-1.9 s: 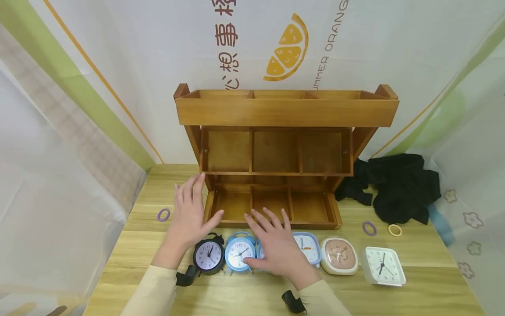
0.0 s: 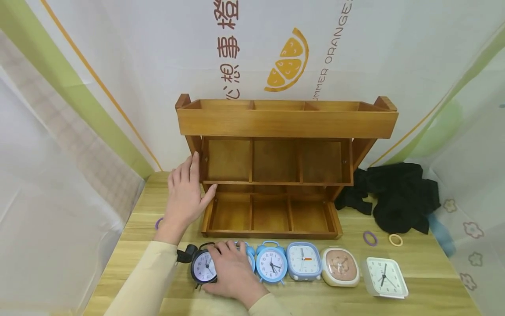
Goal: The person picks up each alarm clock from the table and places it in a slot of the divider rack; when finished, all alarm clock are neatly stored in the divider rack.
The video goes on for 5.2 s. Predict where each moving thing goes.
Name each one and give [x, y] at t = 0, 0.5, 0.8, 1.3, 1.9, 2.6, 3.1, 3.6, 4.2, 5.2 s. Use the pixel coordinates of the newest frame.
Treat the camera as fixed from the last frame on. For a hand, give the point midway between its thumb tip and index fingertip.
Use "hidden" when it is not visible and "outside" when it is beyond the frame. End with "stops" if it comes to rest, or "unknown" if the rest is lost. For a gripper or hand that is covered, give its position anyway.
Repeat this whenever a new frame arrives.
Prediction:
black round alarm clock: [204, 267] [203, 268] [202, 268] [217, 243] [230, 218] [233, 215] stops
blue twin-bell alarm clock: [248, 258] [248, 258] [248, 258] [248, 258] [248, 258] [248, 258] [248, 258] [248, 258] [248, 258] [265, 268]
right hand: [202, 268] [201, 270] [200, 268] [214, 245] [226, 219] [229, 217] [230, 218] [230, 216] [233, 243] [235, 270]

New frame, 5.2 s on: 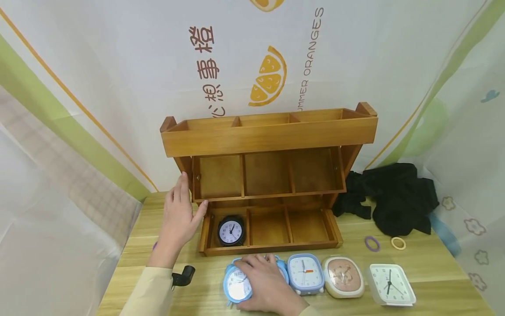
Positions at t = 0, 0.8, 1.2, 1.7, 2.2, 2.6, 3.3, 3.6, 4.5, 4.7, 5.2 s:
blue twin-bell alarm clock: [239, 284] [238, 285] [240, 283] [248, 260] [263, 235] [267, 227] stops
right hand: [233, 287] [232, 287] [233, 287] [243, 264] [259, 237] [262, 229] [266, 230] [266, 230] [267, 232] [265, 236] [262, 267]

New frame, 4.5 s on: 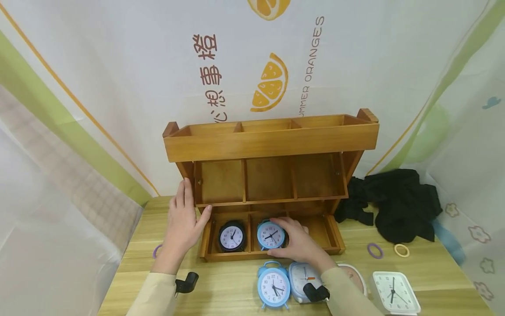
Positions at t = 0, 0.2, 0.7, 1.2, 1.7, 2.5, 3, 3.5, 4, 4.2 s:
blue twin-bell alarm clock: [274, 287] [274, 287] [274, 287] [274, 291] [273, 290] [272, 290] [290, 257] [306, 239] [311, 230] [310, 229]
right hand: [268, 237] [266, 241] [263, 272] [266, 287] [266, 290] [263, 289] [283, 259] [302, 240] [307, 231] [307, 231]

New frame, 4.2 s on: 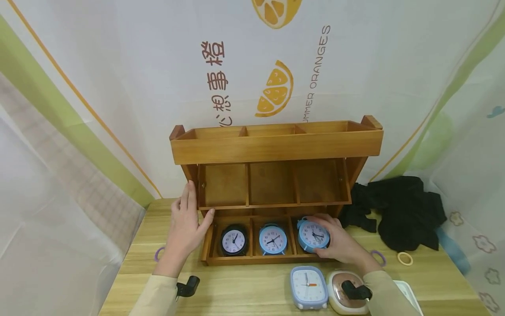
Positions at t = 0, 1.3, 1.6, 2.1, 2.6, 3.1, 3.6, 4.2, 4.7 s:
light blue square alarm clock: [309, 286] [309, 286] [309, 286] [309, 286] [312, 291] [310, 291] [306, 286] [279, 238] [246, 201]
right hand: [310, 236] [308, 239] [307, 248] [306, 281] [303, 289] [304, 289] [299, 285] [279, 238] [246, 204]

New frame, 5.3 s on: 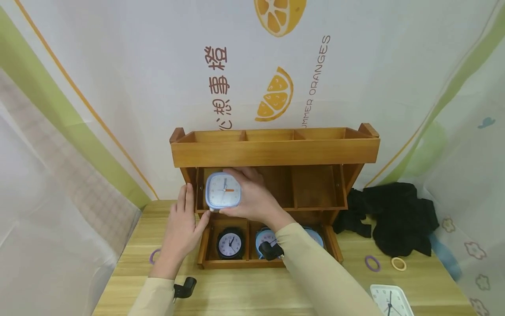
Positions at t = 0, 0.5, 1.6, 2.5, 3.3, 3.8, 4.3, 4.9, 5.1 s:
cream alarm clock with brown face: [355, 296] [355, 296] [355, 296] [355, 296] [346, 297] [340, 297] [334, 261] [299, 210] [289, 202]
right hand: [222, 192] [220, 190] [245, 231] [319, 285] [335, 296] [331, 295] [323, 260] [294, 212] [286, 204]

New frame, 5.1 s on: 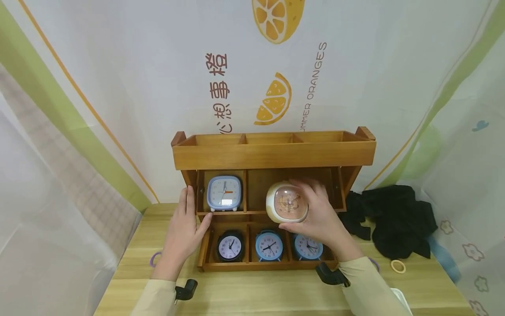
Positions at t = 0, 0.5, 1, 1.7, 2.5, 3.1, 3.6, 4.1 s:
cream alarm clock with brown face: [287, 203] [273, 193] stops
right hand: [285, 206] [271, 197] [267, 194] [267, 195] [298, 231] [347, 279] [382, 303] unknown

